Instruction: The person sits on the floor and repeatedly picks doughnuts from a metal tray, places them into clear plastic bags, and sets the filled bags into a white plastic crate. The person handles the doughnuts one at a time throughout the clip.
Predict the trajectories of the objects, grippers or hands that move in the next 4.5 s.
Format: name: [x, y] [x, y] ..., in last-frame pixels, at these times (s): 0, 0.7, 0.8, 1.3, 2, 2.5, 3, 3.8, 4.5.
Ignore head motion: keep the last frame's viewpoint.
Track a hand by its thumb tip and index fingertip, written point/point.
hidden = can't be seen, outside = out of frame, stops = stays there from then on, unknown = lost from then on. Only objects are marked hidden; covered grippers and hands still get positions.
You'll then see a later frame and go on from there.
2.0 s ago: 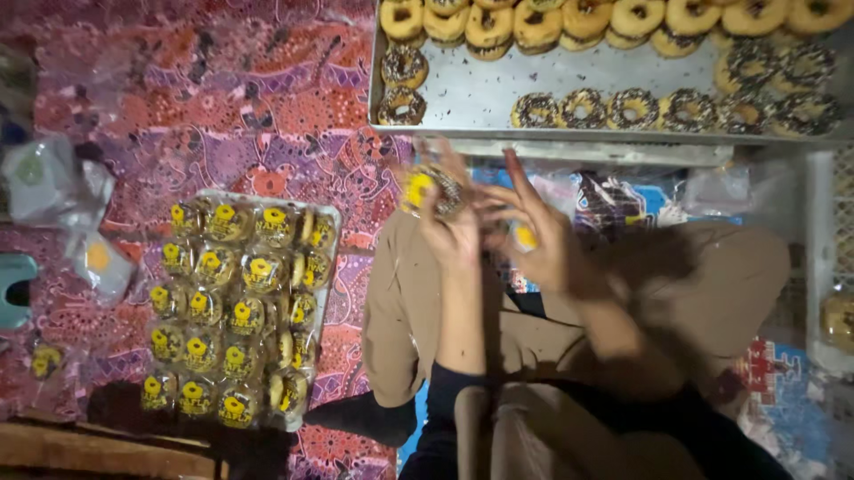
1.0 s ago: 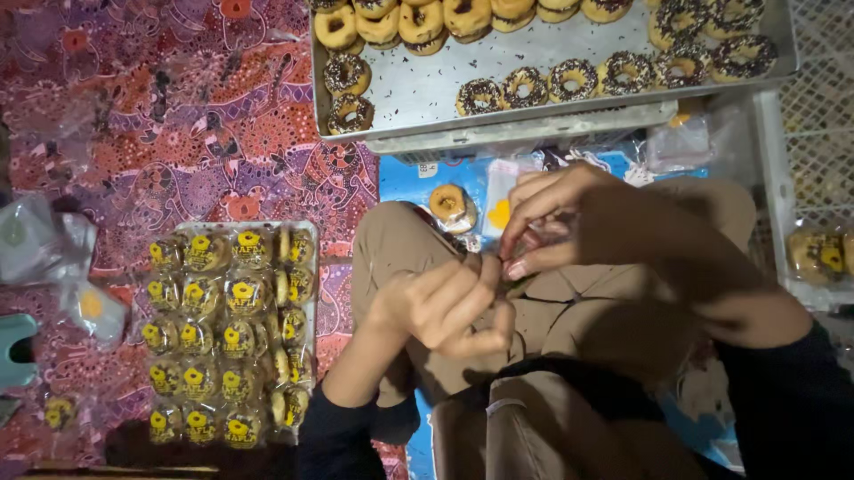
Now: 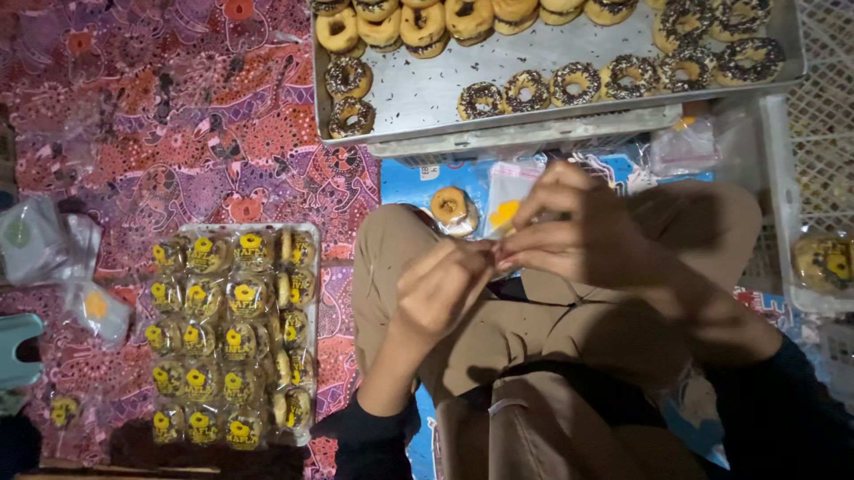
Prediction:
chocolate sprinkle doughnut: [472, 225] [439, 213] [434, 247] [455, 181] [449, 211] [432, 323] hidden hidden hidden
clear bag with yellow logo: [502, 253] [439, 214] [434, 249] [455, 184] [449, 212] [432, 323] hidden hidden hidden
bagged doughnut: [450, 205] [450, 205] [450, 205] [450, 205] [436, 259] [424, 304] hidden hidden hidden
bagged doughnut: [460, 224] [460, 224] [460, 224] [460, 224] [437, 256] [415, 287] hidden hidden hidden
left hand: [496, 259]/[482, 260] [409, 209]/[410, 220] [413, 248]/[414, 251] [443, 191]/[431, 193] [458, 218]/[417, 195] [458, 340]/[402, 278] [667, 298]/[661, 238] [535, 237]/[525, 214] [515, 191]/[514, 185]
right hand: [511, 273]/[505, 253] [459, 208]/[458, 209] [456, 247]/[457, 253] [459, 186]/[474, 178] [459, 230]/[465, 194] [429, 344]/[409, 269] outside [537, 195]/[531, 184] [525, 200]/[517, 200]

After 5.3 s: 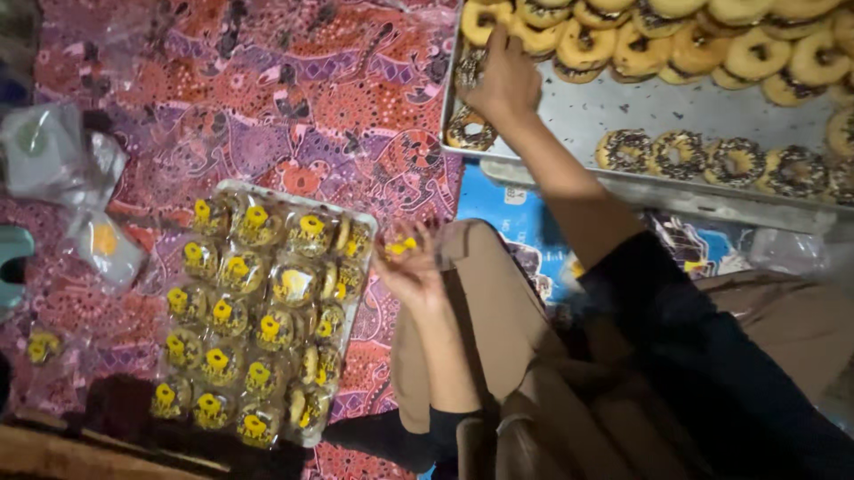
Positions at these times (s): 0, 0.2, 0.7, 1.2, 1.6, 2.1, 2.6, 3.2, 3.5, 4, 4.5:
chocolate sprinkle doughnut: [472, 71] [501, 100] [592, 339] outside outside [735, 465] [715, 453] [511, 315] [572, 244] [557, 261] [557, 261]
clear bag with yellow logo: [404, 245] [422, 236] [525, 264] [608, 418] [711, 439] [675, 406] [681, 417] [507, 315] [569, 245] [557, 262] [557, 262]
chocolate sprinkle doughnut: [470, 129] [470, 129] [470, 129] [470, 129] [470, 129] [470, 129] [470, 129] [470, 129] [470, 129] [470, 129] [493, 144]
clear bag with yellow logo: hidden hidden hidden hidden hidden hidden hidden hidden hidden [680, 272] [426, 255]
left hand: [373, 246]/[380, 236] [392, 232]/[406, 222] [507, 264]/[524, 222] [563, 316]/[593, 299] [713, 477]/outside [668, 466]/[671, 478] [636, 444]/[653, 441] [497, 323]/[492, 323] [550, 245]/[536, 232] [677, 323]/[695, 305] [378, 249]/[389, 242]
right hand: [458, 90]/[502, 27] [491, 116]/[538, 42] [567, 320]/[635, 248] [641, 386]/[620, 318] [694, 451]/[710, 440] [687, 464]/[701, 457] [677, 322]/[672, 304] [527, 311]/[525, 317] [599, 236]/[612, 225] [650, 306]/[649, 282] [512, 161]/[484, 106]

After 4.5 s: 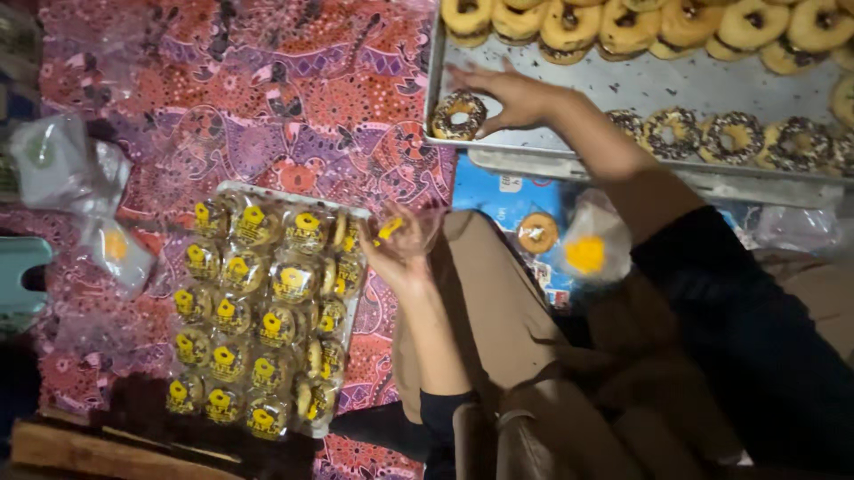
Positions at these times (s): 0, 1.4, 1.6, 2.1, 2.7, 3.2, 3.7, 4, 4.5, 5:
chocolate sprinkle doughnut: [459, 116] [760, 463] [753, 400] [555, 290] [559, 231] [559, 231] [559, 231] [559, 231] hidden hidden
clear bag with yellow logo: [403, 232] outside [759, 427] [559, 295] [559, 234] [559, 233] [559, 233] [559, 233] hidden hidden
chocolate sprinkle doughnut: [622, 128] [622, 128] [622, 128] [622, 128] [622, 128] [622, 128] [616, 120] [597, 141] [516, 237] [708, 408]
clear bag with yellow logo: hidden hidden hidden hidden hidden [649, 250] [454, 225] [471, 207] [506, 231] [707, 398]
left hand: [359, 231]/[370, 224] [643, 356]/[638, 343] [673, 383]/[673, 380] [518, 227]/[515, 224] [532, 235]/[515, 243] [654, 285]/[663, 267] [414, 216]/[428, 214] [442, 199]/[467, 176] [515, 239]/[499, 193] [648, 337]/[648, 324]
right hand: [485, 136]/[452, 81] [757, 366]/[781, 298] [661, 372]/[670, 346] [580, 269]/[589, 261] [585, 239]/[601, 222] [641, 300]/[639, 291] [635, 140]/[594, 93] [613, 163]/[657, 55] [583, 292]/[645, 219] [765, 393]/[768, 307]

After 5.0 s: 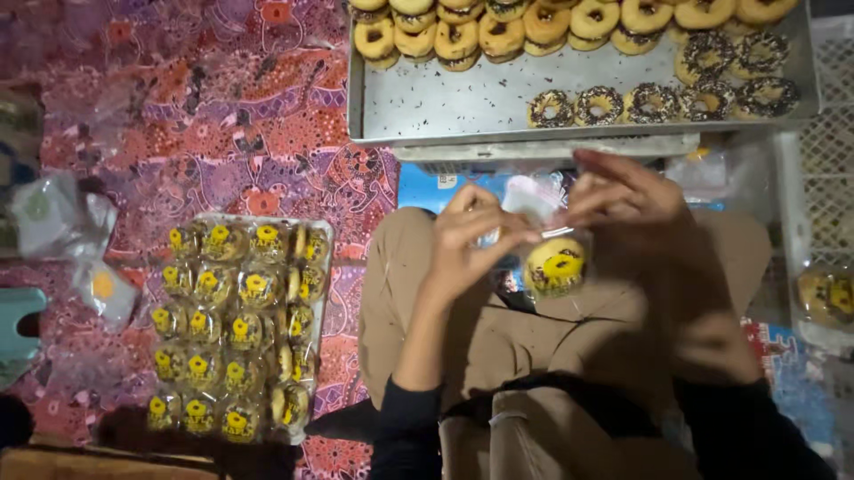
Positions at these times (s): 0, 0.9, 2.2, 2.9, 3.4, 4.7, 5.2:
chocolate sprinkle doughnut: [555, 265] [467, 235] [469, 299] hidden hidden hidden hidden
clear bag with yellow logo: [556, 261] [467, 232] [468, 304] hidden hidden hidden hidden
chocolate sprinkle doughnut: [551, 109] [551, 109] [551, 109] [551, 109] [551, 109] [551, 109] [579, 135]
clear bag with yellow logo: hidden hidden hidden hidden hidden [558, 225] [448, 224]
left hand: [520, 234]/[516, 222] [441, 205]/[442, 213] [483, 311]/[430, 238] [594, 266]/[602, 232] [526, 241]/[550, 228] [572, 240]/[556, 218] [420, 223]/[430, 215]
right hand: [580, 235]/[563, 168] [487, 214]/[485, 211] [460, 318]/[456, 249] outside outside [565, 283]/[557, 251] [597, 157]/[559, 105]

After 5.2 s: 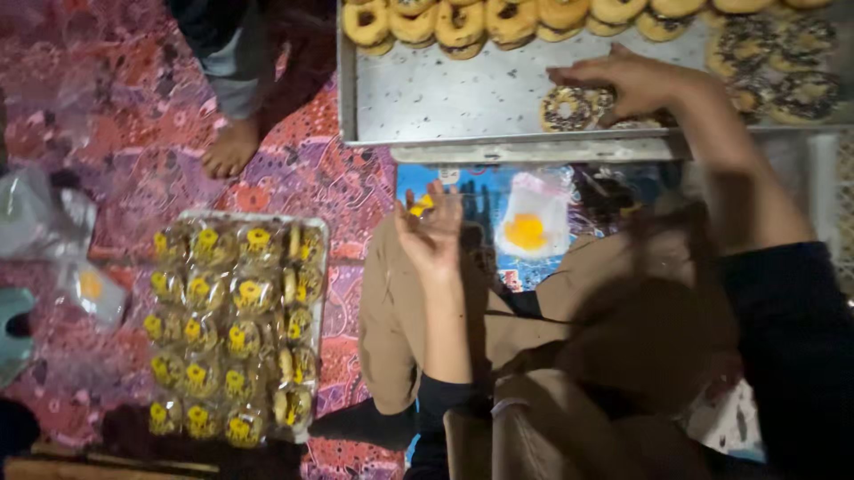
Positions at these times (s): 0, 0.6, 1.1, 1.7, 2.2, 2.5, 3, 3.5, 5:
chocolate sprinkle doughnut: [571, 108] [493, 232] [515, 256] [548, 293] [460, 254] [481, 227] [472, 223] stops
clear bag with yellow logo: [430, 208] [437, 212] [472, 271] [551, 290] [460, 255] [480, 229] [472, 224] stops
chocolate sprinkle doughnut: [628, 98] [628, 98] [628, 98] [628, 98] [628, 98] [628, 98] [628, 98] [628, 98] [566, 345]
clear bag with yellow logo: hidden hidden hidden hidden hidden hidden [582, 223] [454, 200] [575, 349]
left hand: [399, 209]/[410, 199] [409, 219]/[421, 193] [456, 243]/[452, 223] [535, 329]/[530, 313] [441, 263]/[439, 261] [468, 233]/[459, 238] [572, 210]/[573, 204] [423, 189]/[431, 185] [538, 282]/[524, 275]
right hand: [590, 133]/[549, 74] [486, 257]/[539, 162] [505, 274]/[494, 239] [553, 313]/[548, 298] [476, 248]/[481, 263] [529, 225]/[546, 206] [581, 246]/[569, 224] [655, 113]/[625, 57] [599, 285]/[590, 238]

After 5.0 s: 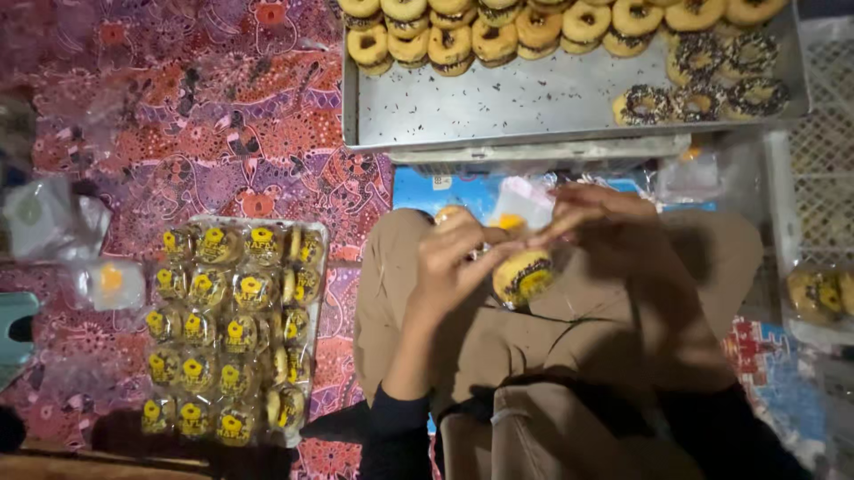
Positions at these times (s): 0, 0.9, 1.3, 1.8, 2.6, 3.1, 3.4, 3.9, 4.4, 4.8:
chocolate sprinkle doughnut: [523, 276] [435, 240] [458, 197] [464, 209] [457, 211] [457, 211] [457, 211] hidden hidden hidden
clear bag with yellow logo: [528, 273] [435, 244] [458, 203] [464, 212] [457, 213] [457, 213] [457, 213] hidden hidden hidden
chocolate sprinkle doughnut: [643, 105] [643, 105] [643, 105] [643, 105] [643, 105] [643, 105] [643, 105] [628, 93] [565, 69] [527, 197]
clear bag with yellow logo: hidden hidden hidden hidden hidden [526, 209] [615, 166] [460, 186] [457, 187] [462, 203]
left hand: [506, 240]/[493, 233] [420, 250]/[419, 253] [446, 202]/[433, 198] [478, 223]/[446, 201] [509, 231]/[503, 212] [521, 198]/[509, 190] [616, 227]/[609, 222] [431, 182]/[434, 176] [426, 183]/[436, 173] [446, 197]/[449, 183]
right hand: [555, 230]/[544, 187] [457, 259]/[457, 266] [512, 217]/[528, 195] [505, 209]/[525, 187] [514, 211]/[535, 203] [532, 204]/[532, 208] [587, 231]/[587, 215] [622, 120]/[661, 65] [558, 96]/[589, 22] [539, 228]/[603, 134]

